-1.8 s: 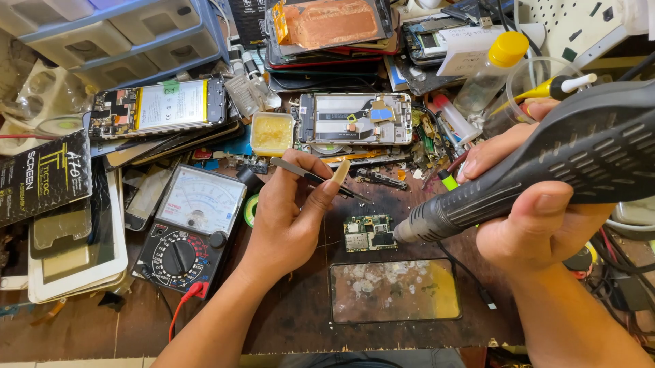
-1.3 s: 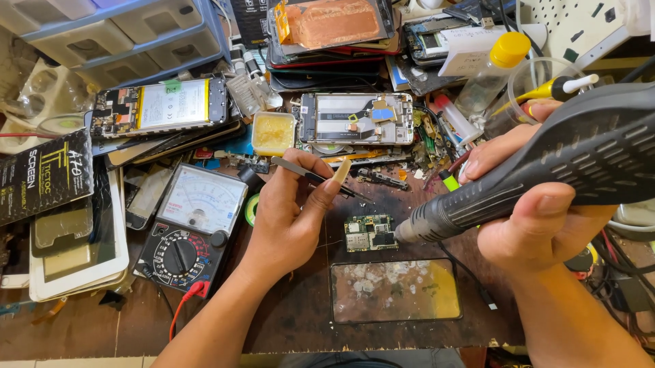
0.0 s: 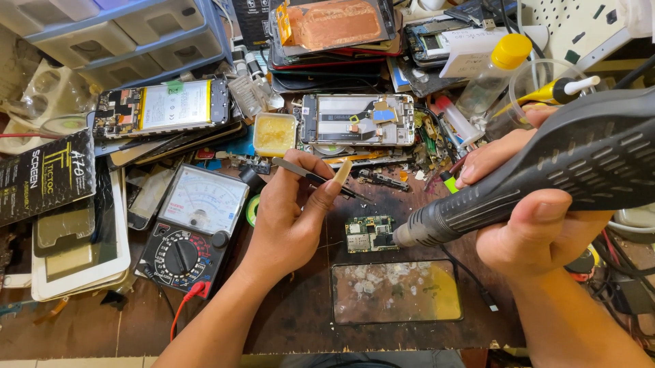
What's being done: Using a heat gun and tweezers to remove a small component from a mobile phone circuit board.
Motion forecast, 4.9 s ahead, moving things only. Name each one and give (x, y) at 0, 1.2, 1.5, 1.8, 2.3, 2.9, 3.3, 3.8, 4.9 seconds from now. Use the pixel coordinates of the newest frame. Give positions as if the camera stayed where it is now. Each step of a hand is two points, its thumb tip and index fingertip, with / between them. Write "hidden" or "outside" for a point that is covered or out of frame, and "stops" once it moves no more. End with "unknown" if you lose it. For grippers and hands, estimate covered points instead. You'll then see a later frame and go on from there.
right hand: (549, 196)/(540, 130) (548, 194)/(525, 143) (562, 189)/(522, 149) (560, 193)/(544, 135) (556, 188)/(540, 138) (556, 188)/(536, 139) (556, 193)/(543, 134) (548, 191)/(539, 137) (556, 203)/(549, 135)

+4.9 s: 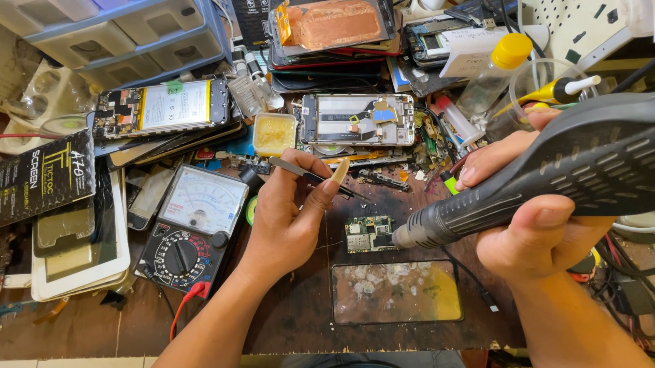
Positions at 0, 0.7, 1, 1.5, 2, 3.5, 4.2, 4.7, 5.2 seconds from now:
right hand: (556, 203)/(549, 135) (556, 195)/(532, 142) (557, 194)/(534, 141) (554, 193)/(549, 132) (555, 192)/(522, 150) (560, 196)/(530, 146) (562, 196)/(547, 141) (557, 199)/(564, 130) (557, 194)/(548, 132)

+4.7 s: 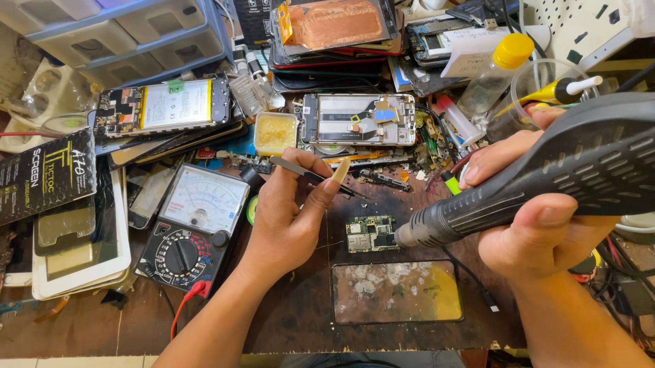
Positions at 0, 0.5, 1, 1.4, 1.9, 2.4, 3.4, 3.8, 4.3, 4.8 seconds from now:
black heat gun: (549, 175) (550, 174) (550, 171) (552, 172) (558, 166) (560, 167) (626, 151) (628, 168) (593, 176) (593, 176)
metal tweezers: (320, 180) (321, 180) (322, 179) (322, 180) (322, 180) (322, 181) (318, 175) (211, 180) (66, 126) (225, 126)
left hand: (335, 179)/(324, 176) (334, 180)/(325, 177) (335, 181)/(325, 177) (335, 181)/(325, 177) (336, 179)/(325, 178) (335, 180)/(326, 177) (328, 172)/(318, 174) (245, 173)/(230, 168) (94, 116)/(68, 119) (245, 128)/(233, 128)
right hand: (559, 200)/(566, 130) (559, 194)/(550, 132) (559, 191)/(548, 138) (560, 190)/(531, 143) (563, 185)/(529, 143) (565, 188)/(529, 146) outside/(611, 97) outside/(625, 110) outside/(628, 109) outside/(626, 110)

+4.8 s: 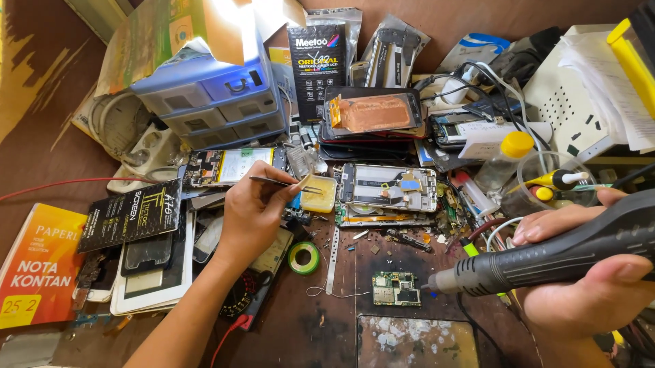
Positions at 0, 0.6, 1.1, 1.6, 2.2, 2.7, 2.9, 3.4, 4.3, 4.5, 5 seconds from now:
black heat gun: (571, 248) (573, 249) (572, 249) (571, 247) (568, 246) (586, 243) (589, 242) (582, 241) (571, 242) (570, 243) (563, 244)
metal tweezers: (283, 185) (291, 189) (291, 189) (291, 190) (289, 189) (276, 186) (291, 218) (358, 274) (366, 279) stops
left hand: (298, 187)/(289, 187) (303, 193)/(297, 188) (303, 192)/(296, 189) (305, 194)/(297, 192) (302, 192)/(294, 189) (286, 187)/(278, 186) (316, 222)/(303, 215) (373, 279)/(365, 276) (379, 284)/(373, 280) stops
right hand: (634, 262)/(598, 199) (634, 260)/(600, 198) (632, 259)/(599, 199) (628, 260)/(595, 198) (623, 258)/(592, 198) (623, 255)/(593, 198) (632, 257)/(596, 197) (627, 257)/(593, 199) (610, 257)/(577, 207) (602, 258)/(547, 238) (593, 260)/(556, 227)

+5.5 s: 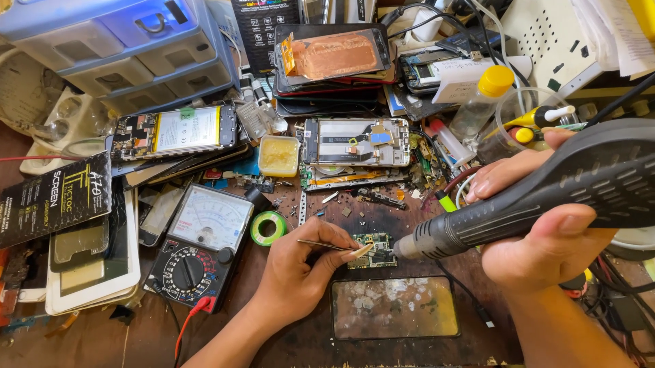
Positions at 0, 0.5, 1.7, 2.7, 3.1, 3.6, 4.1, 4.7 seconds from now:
metal tweezers: (336, 247) (335, 247) (333, 246) (329, 243) (329, 244) (324, 247) (309, 228) (320, 234)
left hand: (351, 251)/(344, 248) (350, 251)/(343, 248) (350, 249)/(343, 247) (347, 246)/(340, 244) (346, 246)/(338, 244) (342, 248)/(332, 246) (315, 228)/(312, 223) (336, 233)/(333, 229)
right hand: (573, 206)/(532, 176) (566, 209)/(522, 180) (571, 208)/(527, 177) (570, 209)/(523, 181) (574, 207)/(525, 176) (577, 207)/(537, 168) (579, 200)/(525, 178) (571, 205)/(560, 151)

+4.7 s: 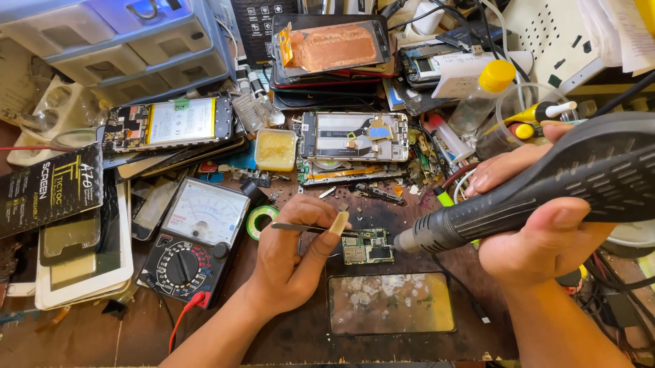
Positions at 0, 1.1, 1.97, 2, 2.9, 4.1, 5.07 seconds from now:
metal tweezers: (317, 230) (332, 229) stops
right hand: (575, 202)/(563, 148) (571, 202)/(537, 153) (571, 204)/(557, 150) (570, 204)/(558, 151) (568, 209)/(557, 149) (566, 206)/(540, 159) (564, 201)/(530, 159)

